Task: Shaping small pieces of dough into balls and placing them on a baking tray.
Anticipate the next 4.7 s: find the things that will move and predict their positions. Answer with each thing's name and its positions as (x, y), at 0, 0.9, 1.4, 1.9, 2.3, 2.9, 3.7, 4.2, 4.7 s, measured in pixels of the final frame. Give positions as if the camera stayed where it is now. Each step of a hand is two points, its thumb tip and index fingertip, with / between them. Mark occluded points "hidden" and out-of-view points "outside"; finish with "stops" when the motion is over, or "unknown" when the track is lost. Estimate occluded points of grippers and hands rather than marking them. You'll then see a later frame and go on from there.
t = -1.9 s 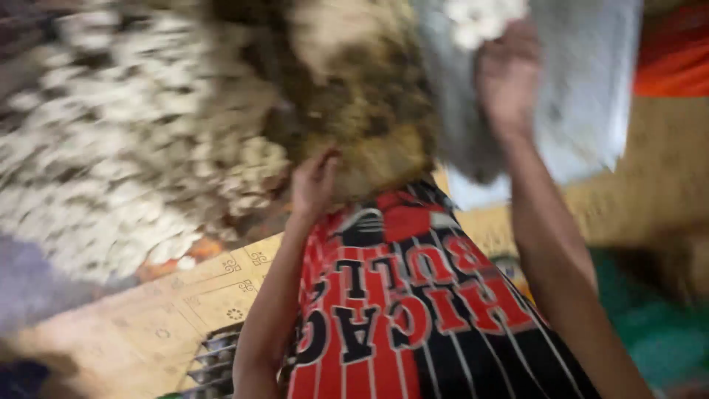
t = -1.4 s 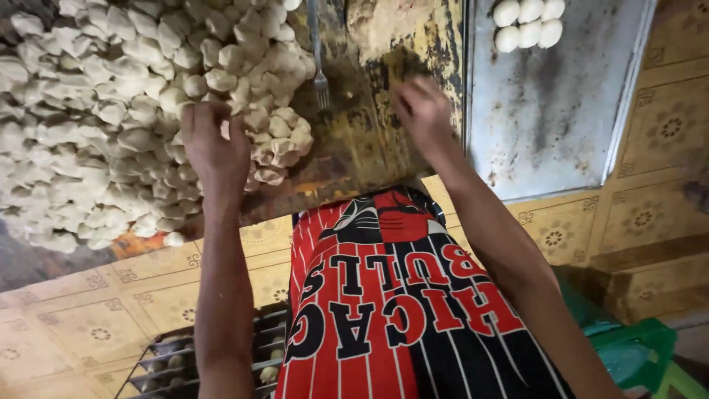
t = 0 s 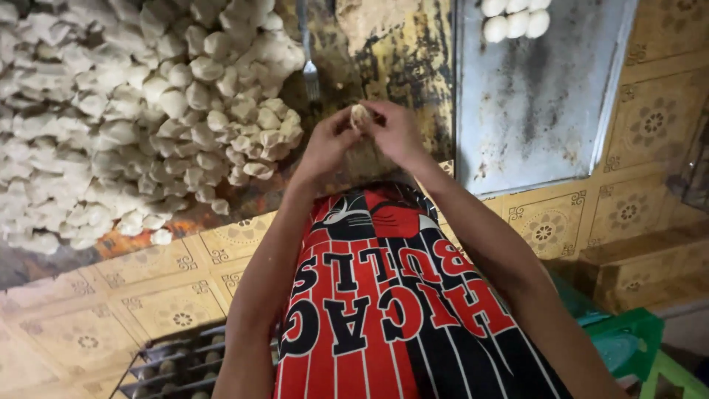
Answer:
small white dough ball: (360, 115) (382, 127) (386, 124) (515, 41) outside (565, 4) stops
small white dough ball: hidden hidden hidden hidden hidden (305, 114) (352, 98) (359, 123) (382, 104)
left hand: (360, 131)/(357, 108) (385, 127)/(385, 119) (391, 159)/(392, 126) (376, 118)/(378, 104) (336, 102)/(340, 88) (302, 110)/(302, 95) (351, 99)/(348, 93) (363, 133)/(357, 113) (380, 113)/(378, 97)
right hand: (361, 120)/(359, 101) (391, 126)/(388, 125) (389, 132)/(387, 126) (521, 44)/(520, 27) (562, 9)/outside (378, 36)/(379, 21) (376, 132)/(356, 102) (369, 137)/(367, 122) (383, 113)/(390, 84)

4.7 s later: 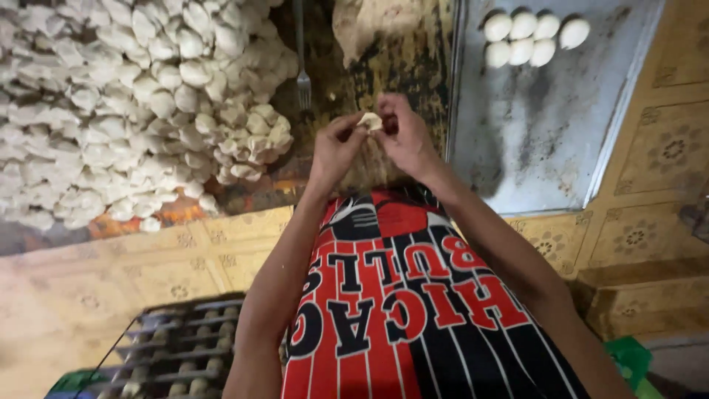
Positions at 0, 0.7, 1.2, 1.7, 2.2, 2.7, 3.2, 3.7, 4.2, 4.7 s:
small white dough ball: (370, 122) (371, 149) (371, 141) (567, 62) stops
small white dough ball: hidden hidden hidden hidden hidden (327, 154) (336, 131) (341, 128) (355, 130) (369, 143)
left hand: (366, 132)/(365, 115) (371, 149)/(374, 141) (354, 137)/(354, 113) (382, 123)/(387, 106) (287, 13)/outside (324, 160)/(332, 149) (343, 130)/(346, 131) (348, 127)/(348, 117) (357, 133)/(357, 118) (366, 142)/(372, 133)
right hand: (369, 132)/(378, 104) (373, 155)/(373, 144) (383, 143)/(382, 135) (591, 78)/(611, 62) (529, 121)/(520, 109) (376, 53)/(381, 32) (369, 84)/(370, 91) (356, 136)/(366, 109) (364, 139)/(362, 120) (372, 147)/(374, 147)

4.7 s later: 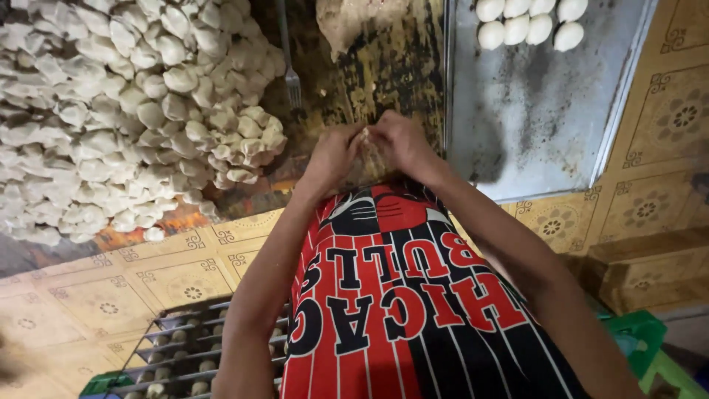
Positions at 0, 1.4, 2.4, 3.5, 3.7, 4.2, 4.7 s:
small white dough ball: (364, 135) hidden (588, 7) stops
small white dough ball: hidden hidden (303, 181) (321, 128) (319, 136) (344, 127) (360, 138)
left hand: (362, 134)/(368, 124) (369, 135)/(367, 100) (305, 187)/(307, 179) (317, 132)/(317, 117) (315, 145)/(317, 126) (342, 134)/(345, 114) (356, 144)/(362, 129)
right hand: (369, 138)/(372, 138) (573, 21)/(567, 30) (367, 36)/(372, 16) (317, 146)/(316, 123) (317, 160)/(313, 141) (351, 130)/(346, 122) (356, 137)/(356, 130)

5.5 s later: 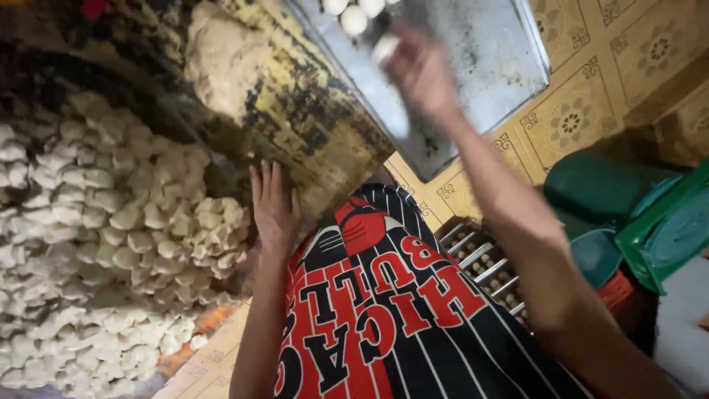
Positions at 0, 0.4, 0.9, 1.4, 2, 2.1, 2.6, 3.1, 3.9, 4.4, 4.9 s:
small white dough ball: (385, 49) outside outside outside outside outside outside outside outside outside hidden
small white dough ball: hidden hidden (83, 239) (263, 222) (240, 189) (238, 199) (260, 189) (279, 171) (295, 186) (422, 11) outside
left hand: (288, 188)/(274, 162) (272, 184)/(257, 161) (102, 218)/(83, 218) (271, 226)/(262, 218) (234, 190)/(231, 178) (239, 206)/(234, 190) (260, 197)/(252, 182) (284, 179)/(273, 161) (298, 213)/(276, 189) (307, 190)/(291, 165) (276, 209)/(258, 184)
right hand: (389, 56)/(386, 43) outside (273, 107)/(269, 103) (230, 78)/(236, 80) (257, 236)/(233, 225) (246, 233)/(232, 213) (272, 192)/(261, 177) (281, 168)/(283, 160) (305, 180)/(300, 176) (417, 20)/outside outside

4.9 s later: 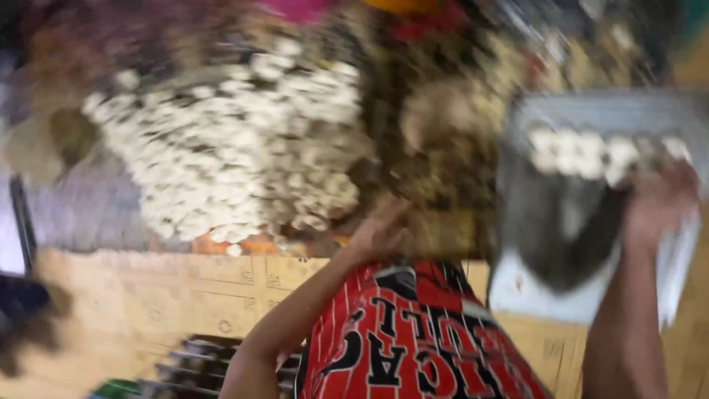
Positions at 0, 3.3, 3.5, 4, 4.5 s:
small white dough ball: (675, 150) hidden hidden hidden (700, 159)
left hand: (400, 225)/(406, 200) outside outside outside outside
right hand: (660, 158)/(650, 168) (403, 176)/(424, 176) (399, 176)/(416, 174) (403, 186)/(416, 181) (427, 209)/(437, 189)

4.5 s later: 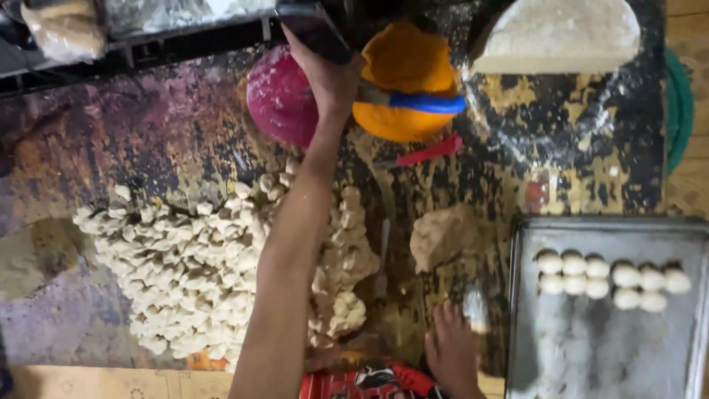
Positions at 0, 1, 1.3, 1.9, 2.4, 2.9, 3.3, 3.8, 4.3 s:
small white dough ball: hidden hidden hidden hidden (339, 326) (421, 360) (406, 352) (410, 326) (425, 330)
black smartphone: (315, 31) (333, 44) (339, 47) hidden hidden hidden hidden hidden hidden
right hand: (428, 333)/(436, 308) (428, 336)/(435, 310) (425, 332)/(433, 310) (413, 333)/(426, 325) (415, 342)/(426, 338) (476, 278)/(488, 264) (459, 269)/(463, 271) (422, 355)/(420, 333) (431, 337)/(434, 321)

